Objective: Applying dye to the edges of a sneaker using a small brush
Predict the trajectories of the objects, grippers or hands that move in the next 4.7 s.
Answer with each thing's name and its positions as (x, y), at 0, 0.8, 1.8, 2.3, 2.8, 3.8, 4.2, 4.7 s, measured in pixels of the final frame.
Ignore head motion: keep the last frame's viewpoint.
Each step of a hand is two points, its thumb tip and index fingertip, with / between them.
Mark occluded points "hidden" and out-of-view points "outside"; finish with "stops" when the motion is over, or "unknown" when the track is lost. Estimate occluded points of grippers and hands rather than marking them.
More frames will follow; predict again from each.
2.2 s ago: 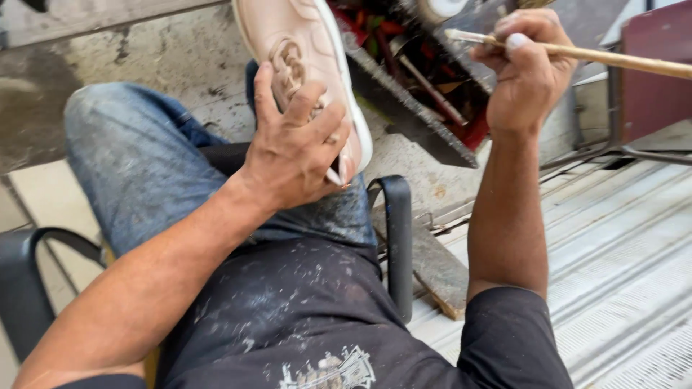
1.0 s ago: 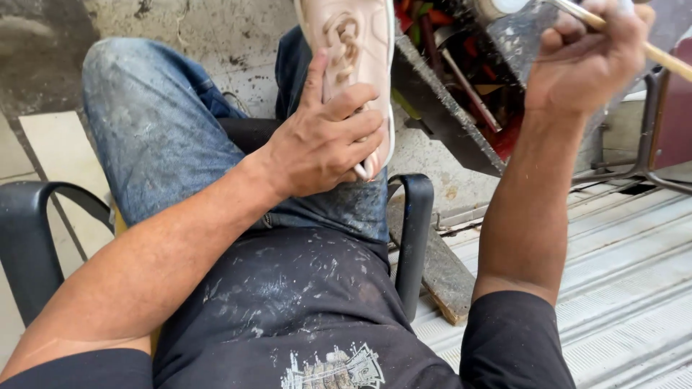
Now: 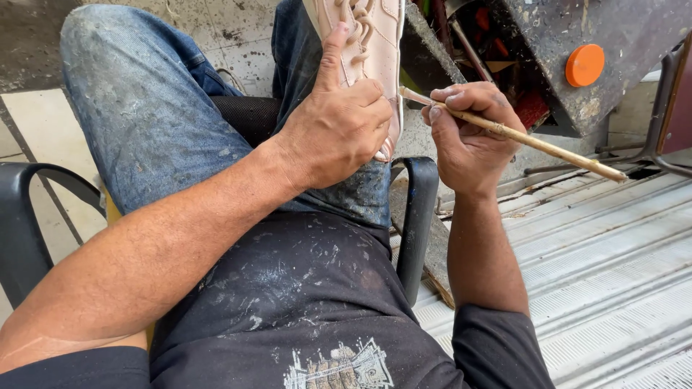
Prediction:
pink sneaker with white sole: (363, 45) (362, 48) (359, 43) (359, 44) (362, 36) (361, 51) (350, 37) (327, 21)
small wooden-handled brush: (514, 134) (503, 127) (465, 130) (524, 132) (477, 129) (496, 121) (579, 114) outside
left hand: (383, 110)/(374, 121) (388, 112)/(378, 118) (381, 116)/(378, 124) (381, 113)/(375, 124) (378, 110)/(372, 121) (385, 113)/(381, 123) (377, 106)/(375, 116) (410, 105)/(417, 101)
right hand: (433, 104)/(452, 106) (425, 104)/(427, 112) (414, 83)/(416, 97) (448, 96)/(450, 107) (425, 79)/(424, 94) (420, 97)/(422, 106) (489, 110)/(501, 112) outside

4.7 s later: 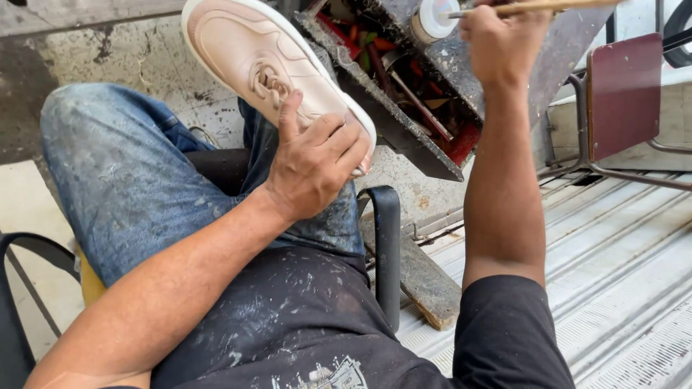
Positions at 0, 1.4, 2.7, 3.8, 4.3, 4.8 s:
pink sneaker with white sole: (281, 84) (303, 97) (302, 98) (300, 97) (297, 97) (294, 91)
small wooden-handled brush: (534, 6) (457, 149) (430, 163) (441, 152) (448, 99) (362, 83)
left hand: (358, 142)/(364, 139) (348, 144)/(346, 156) (348, 148)/(348, 159) (352, 147)/(345, 159) (345, 149)/(345, 159) (300, 160)/(326, 118)
right hand: (482, 13)/(478, 12) (400, 129)/(418, 130) (372, 132)/(384, 143) (377, 129)/(388, 137) (406, 142)/(402, 144) (345, 115)/(341, 126)

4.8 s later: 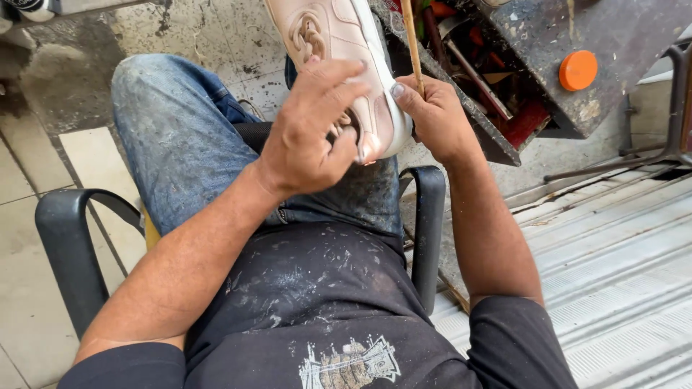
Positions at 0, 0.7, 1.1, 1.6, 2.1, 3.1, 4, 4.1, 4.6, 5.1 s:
pink sneaker with white sole: (342, 59) (345, 70) (338, 79) (313, 151) (315, 149) (319, 150) (324, 148) (323, 145) (318, 148) (314, 150)
small wooden-handled brush: (414, 52) (407, 64) (400, 77) (366, 204) (353, 220) (372, 198) (374, 137) (375, 136) (409, 200) (379, 261)
left hand: (343, 134)/(373, 89) (339, 95)/(358, 60) (321, 96)/(331, 69) (291, 167)/(296, 176) (294, 169)/(296, 180) (305, 171)/(301, 184) (310, 170)/(322, 171) (308, 172)/(319, 172) (313, 166)/(306, 179) (304, 170)/(304, 181)
right hand: (393, 87)/(388, 99) (379, 106)/(388, 108) (376, 119)/(384, 119) (347, 229)/(335, 166) (350, 232)/(328, 167) (359, 218)/(338, 196) (349, 190)/(370, 162) (348, 189)/(371, 162) (366, 208)/(369, 184) (357, 233)/(359, 221)

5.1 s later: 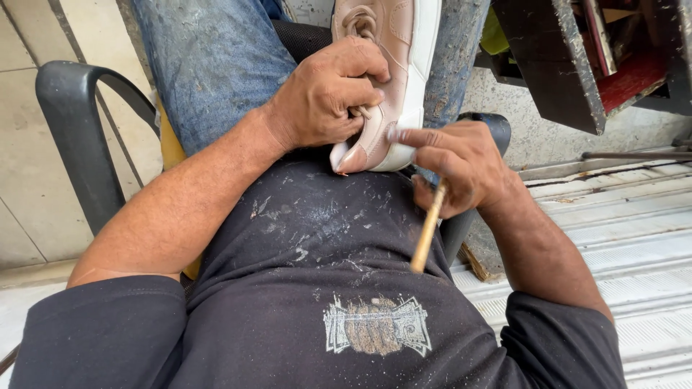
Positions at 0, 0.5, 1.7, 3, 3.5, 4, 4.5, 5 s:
pink sneaker with white sole: (387, 65) (393, 60) (389, 45) (396, 49) (393, 49) (396, 48) (391, 60) (389, 54)
small wooden-handled brush: (434, 214) (472, 99) (487, 7) (563, 22) (448, 175) (523, 142) (459, 106) (455, 87)
left hand: (367, 89)/(366, 104) (369, 89)/(371, 100) (375, 81)/(399, 55) (390, 80)/(400, 64) (392, 80)/(403, 62) (386, 82)/(402, 60) (361, 101)/(385, 95) (358, 94)/(381, 95)
right hand: (414, 179)/(420, 165) (422, 110)/(456, 95) (426, 47)/(465, 26) (459, 62)/(488, 80) (430, 148)/(452, 148) (481, 130)/(485, 153) (443, 114)/(448, 129) (439, 100)/(450, 117)

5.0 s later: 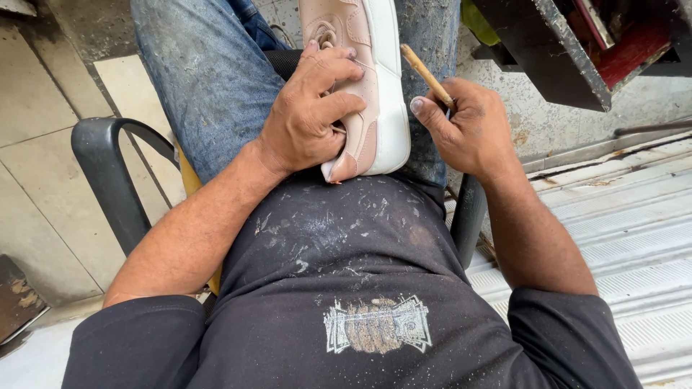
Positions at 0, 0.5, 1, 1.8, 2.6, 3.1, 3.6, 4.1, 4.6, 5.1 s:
pink sneaker with white sole: (359, 67) (360, 75) (363, 81) (377, 82) (369, 76) (376, 71) (406, 44) (391, 52) stops
small wooden-handled brush: (435, 86) (423, 110) (414, 107) (489, 74) (491, 45) (528, 9) outside outside outside outside
left hand: (337, 108)/(358, 106) (350, 135)/(363, 111) (366, 127)/(370, 122) (433, 138)/(437, 100) (442, 114)/(441, 87) (422, 71)/outside outside outside outside outside
right hand: (421, 102)/(435, 116) (408, 129)/(427, 141) (394, 135)/(426, 140) (474, 97)/(457, 71) (479, 80)/(459, 63) (477, 49)/(463, 14) outside outside outside outside

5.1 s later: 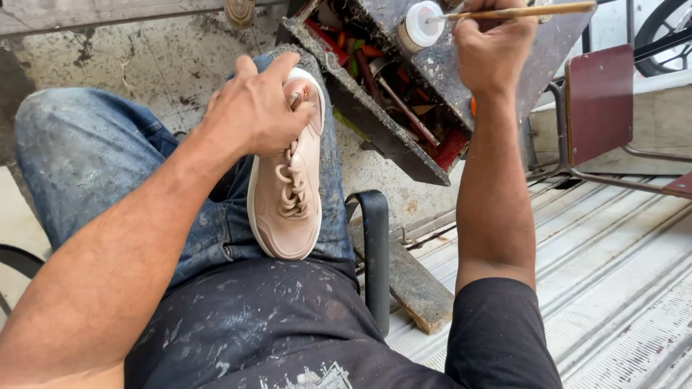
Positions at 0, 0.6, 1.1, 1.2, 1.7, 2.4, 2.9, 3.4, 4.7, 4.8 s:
small wooden-handled brush: (512, 12) (528, 14) (504, 70) (490, 94) (427, 133) (406, 137) (403, 154) (388, 148) (367, 167) (368, 167)
left hand: (309, 103)/(294, 59) (308, 100)/(294, 56) (310, 101)/(296, 55) (312, 102)/(297, 54) (313, 99)/(297, 71) (316, 98)/(297, 69) (313, 97)/(297, 70) (316, 98)/(296, 69) (311, 96)/(294, 75) (314, 102)/(293, 77)
right hand: (467, 20)/(464, 16) (479, 21)/(487, 9) (478, 44)/(484, 54) (480, 68)/(473, 67) (364, 109)/(377, 109) (344, 108)/(356, 113) (343, 121)/(346, 126) (337, 109)/(338, 117) (336, 121)/(331, 132) (337, 127)/(331, 134)

